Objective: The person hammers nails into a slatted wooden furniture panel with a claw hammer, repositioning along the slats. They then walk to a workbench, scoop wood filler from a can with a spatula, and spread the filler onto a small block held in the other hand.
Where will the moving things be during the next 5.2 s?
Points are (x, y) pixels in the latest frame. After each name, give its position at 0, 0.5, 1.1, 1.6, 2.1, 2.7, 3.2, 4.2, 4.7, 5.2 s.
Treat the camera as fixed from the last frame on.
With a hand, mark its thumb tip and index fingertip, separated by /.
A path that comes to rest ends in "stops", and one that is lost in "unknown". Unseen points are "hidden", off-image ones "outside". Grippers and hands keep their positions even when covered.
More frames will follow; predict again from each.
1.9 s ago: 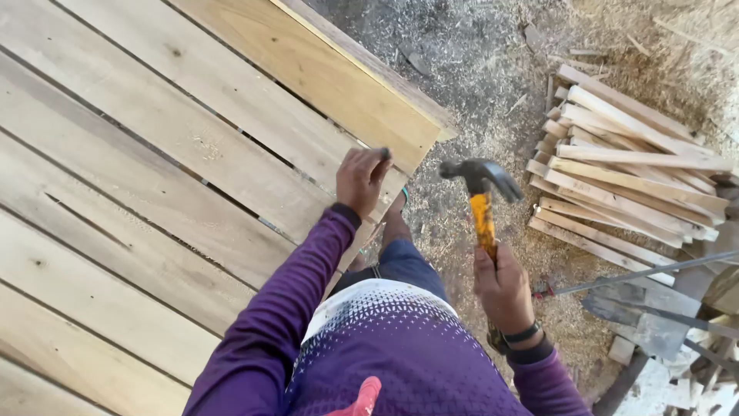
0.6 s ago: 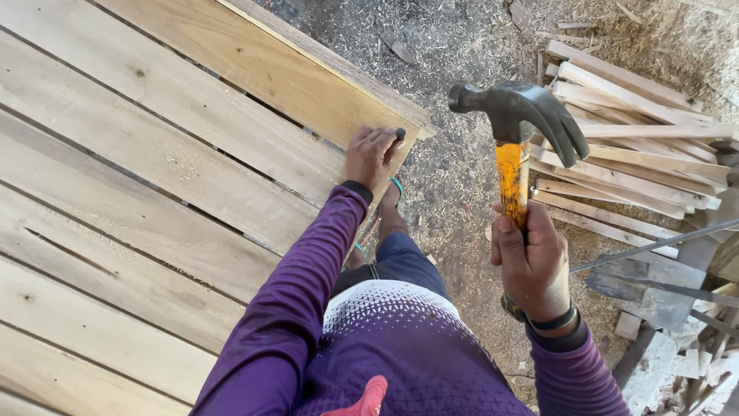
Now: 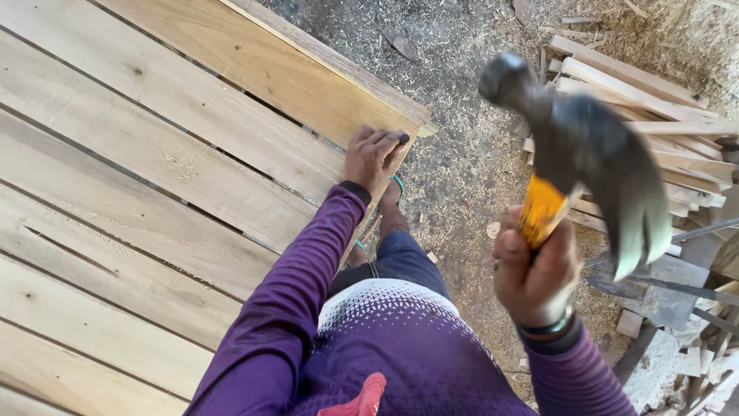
claw hammer with yellow handle: (546, 202) (482, 158) (407, 118) (370, 95) (322, 18) (278, 5) (295, 8) (225, 39) (243, 40) (133, 47)
small metal nail punch: (401, 142) (380, 137) (238, 126) (215, 38) (217, 35) (222, 32) (173, 97) (186, 99) (146, 168) (150, 165)
left hand: (399, 148)/(404, 135) (379, 140)/(382, 135) (249, 116)/(243, 111) (223, 33)/(219, 35) (226, 32)/(219, 33) (226, 38)/(223, 33) (179, 89)/(178, 93) (191, 97)/(187, 96) (149, 160)/(152, 166) (155, 158)/(150, 161)
right hand: (518, 232)/(519, 216) (485, 197)/(490, 206) (428, 136)/(435, 127) (388, 106)/(385, 89) (351, 34)/(361, 38) (307, 20)/(316, 9) (317, 29)/(331, 40) (257, 49)/(266, 43) (271, 58)/(289, 63) (176, 67)/(196, 67)

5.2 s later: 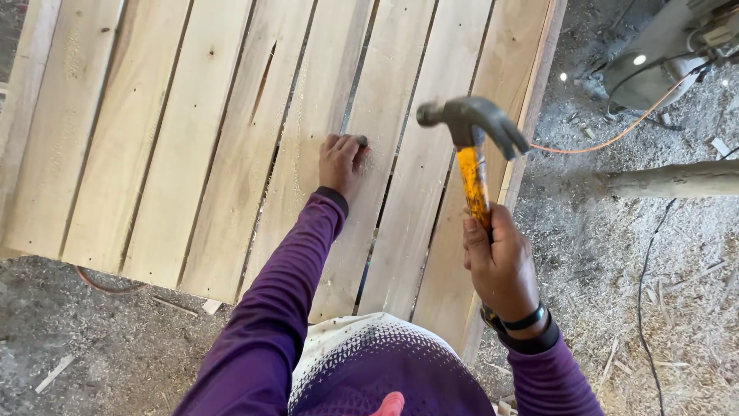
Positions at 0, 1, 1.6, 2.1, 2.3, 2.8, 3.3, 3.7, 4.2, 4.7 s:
claw hammer with yellow handle: (472, 180) (438, 224) (395, 206) (320, 164) (347, 201) (338, 214) (262, 150) (264, 155) (226, 160) (51, 30)
small metal nail punch: (360, 143) (299, 122) (302, 120) (308, 124) (281, 113) (238, 104) (244, 115) (212, 95) (165, 90) (169, 93)
left hand: (368, 147)/(363, 143) (308, 125)/(303, 127) (307, 125)/(302, 124) (311, 128)/(309, 123) (287, 115)/(284, 114) (244, 109)/(241, 106) (245, 119)/(243, 110) (216, 103)/(216, 98) (172, 92)/(169, 92) (176, 97)/(172, 92)
right hand: (468, 219)/(469, 223) (430, 245)/(440, 249) (378, 226)/(381, 243) (312, 185)/(324, 191) (333, 221)/(340, 228) (323, 235)/(330, 252) (227, 173)/(242, 172) (256, 190)/(270, 200) (220, 188)/(234, 198) (36, 100)/(74, 95)

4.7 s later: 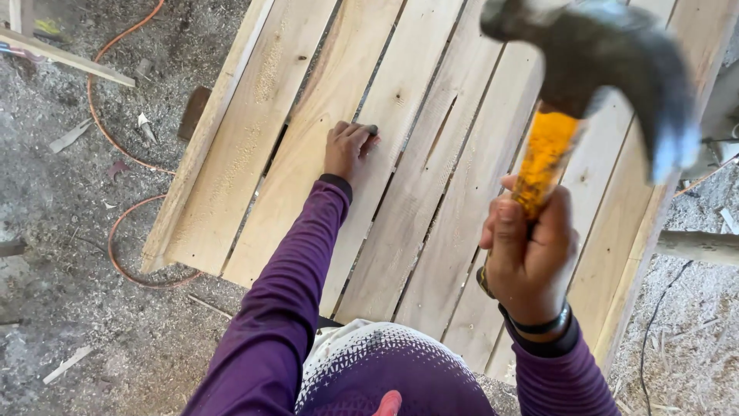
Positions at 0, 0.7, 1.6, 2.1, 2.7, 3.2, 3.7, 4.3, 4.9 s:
claw hammer with yellow handle: (547, 150) (422, 175) (421, 118) (390, 162) (393, 167) (392, 169) (392, 170) (373, 147) (268, 80)
small metal nail punch: (371, 133) (375, 135) (317, 111) (288, 100) (238, 83) (250, 95) (262, 84) (252, 84) (255, 83)
left hand: (376, 137)/(374, 133) (371, 143)/(378, 133) (322, 115)/(318, 110) (294, 101)/(292, 97) (250, 81)/(249, 78) (258, 98)/(257, 96) (270, 86)/(266, 82) (258, 84)/(252, 84) (261, 88)/(257, 88)
right hand: (505, 202)/(505, 192) (423, 203)/(436, 205) (408, 168)/(418, 171) (392, 188)/(401, 181) (394, 191)/(404, 192) (391, 192)/(403, 195) (391, 195)/(404, 199) (376, 173)/(386, 173) (292, 106)/(305, 97)

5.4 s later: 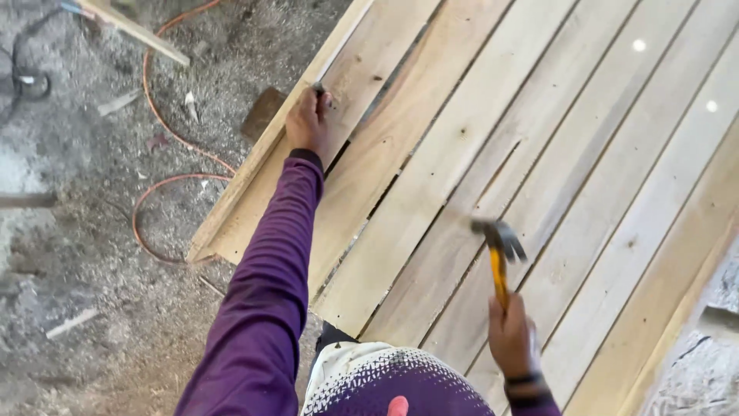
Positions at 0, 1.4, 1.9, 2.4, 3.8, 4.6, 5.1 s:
claw hammer with yellow handle: (499, 274) hidden hidden outside outside outside outside
small metal nail punch: (318, 92) (522, 338) (531, 339) (652, 314) (737, 198) (698, 177) (699, 176)
left hand: (325, 93)/(320, 99) (533, 338)/(526, 335) (538, 338)/(533, 334) (659, 308)/(655, 305) outside (704, 174)/(699, 174) (706, 173)/(703, 174)

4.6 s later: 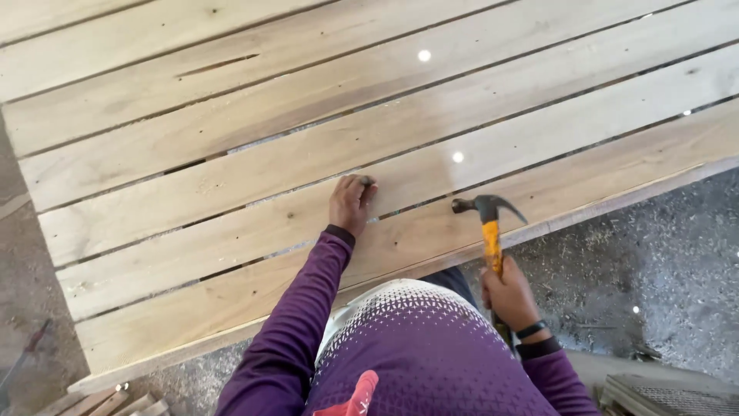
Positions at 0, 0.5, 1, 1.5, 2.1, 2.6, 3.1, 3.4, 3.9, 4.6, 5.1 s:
claw hammer with yellow handle: (492, 245) (505, 193) (505, 218) (491, 191) (439, 185) (449, 190) (433, 130) (440, 110) (435, 129) (427, 48) (410, 65)
small metal nail punch: (366, 184) (368, 184) (368, 184) (369, 185) (355, 178) (345, 133) (345, 132) (348, 132) (321, 114) (331, 76) (313, 62)
left hand: (373, 184)/(370, 183) (376, 186)/(372, 185) (377, 186)/(373, 185) (377, 186)/(373, 184) (366, 179)/(364, 177) (355, 134)/(351, 132) (355, 133)/(350, 132) (356, 133)/(351, 131) (333, 109)/(333, 110) (338, 76)/(332, 73) (325, 59)/(322, 60)
right hand: (483, 267)/(484, 268) (493, 223)/(498, 210) (477, 237)/(481, 204) (473, 218)/(477, 195) (448, 209)/(456, 202) (454, 209)/(461, 207) (437, 158)/(445, 147) (424, 134)/(432, 107) (435, 151)/(445, 142) (418, 81)/(427, 72) (412, 87)/(420, 79)

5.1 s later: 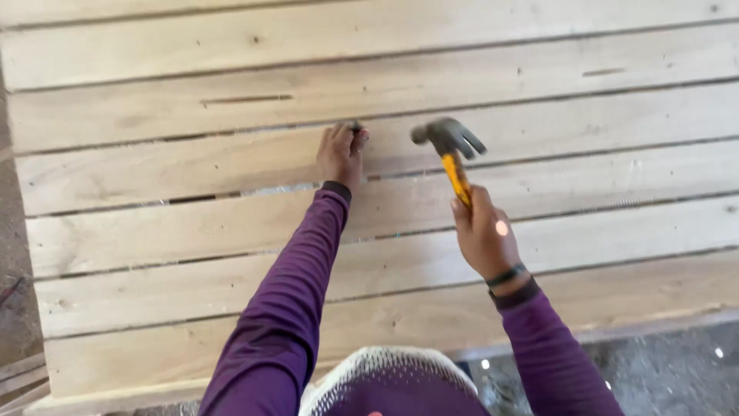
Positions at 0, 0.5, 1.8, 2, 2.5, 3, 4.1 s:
claw hammer with yellow handle: (456, 177) (469, 176) (469, 113) (467, 111) outside (454, 46) outside
small metal nail punch: (354, 131) (356, 80) (348, 6) (345, 9) (355, 15) outside outside
left hand: (368, 130)/(364, 130) (365, 82)/(361, 86) (357, 12)/(355, 17) (355, 15)/(352, 19) (362, 16)/(358, 17) outside outside
right hand: (453, 200)/(463, 192) (466, 196)/(473, 197) (464, 134)/(475, 133) (462, 131)/(472, 132) outside (449, 69)/(461, 65) outside

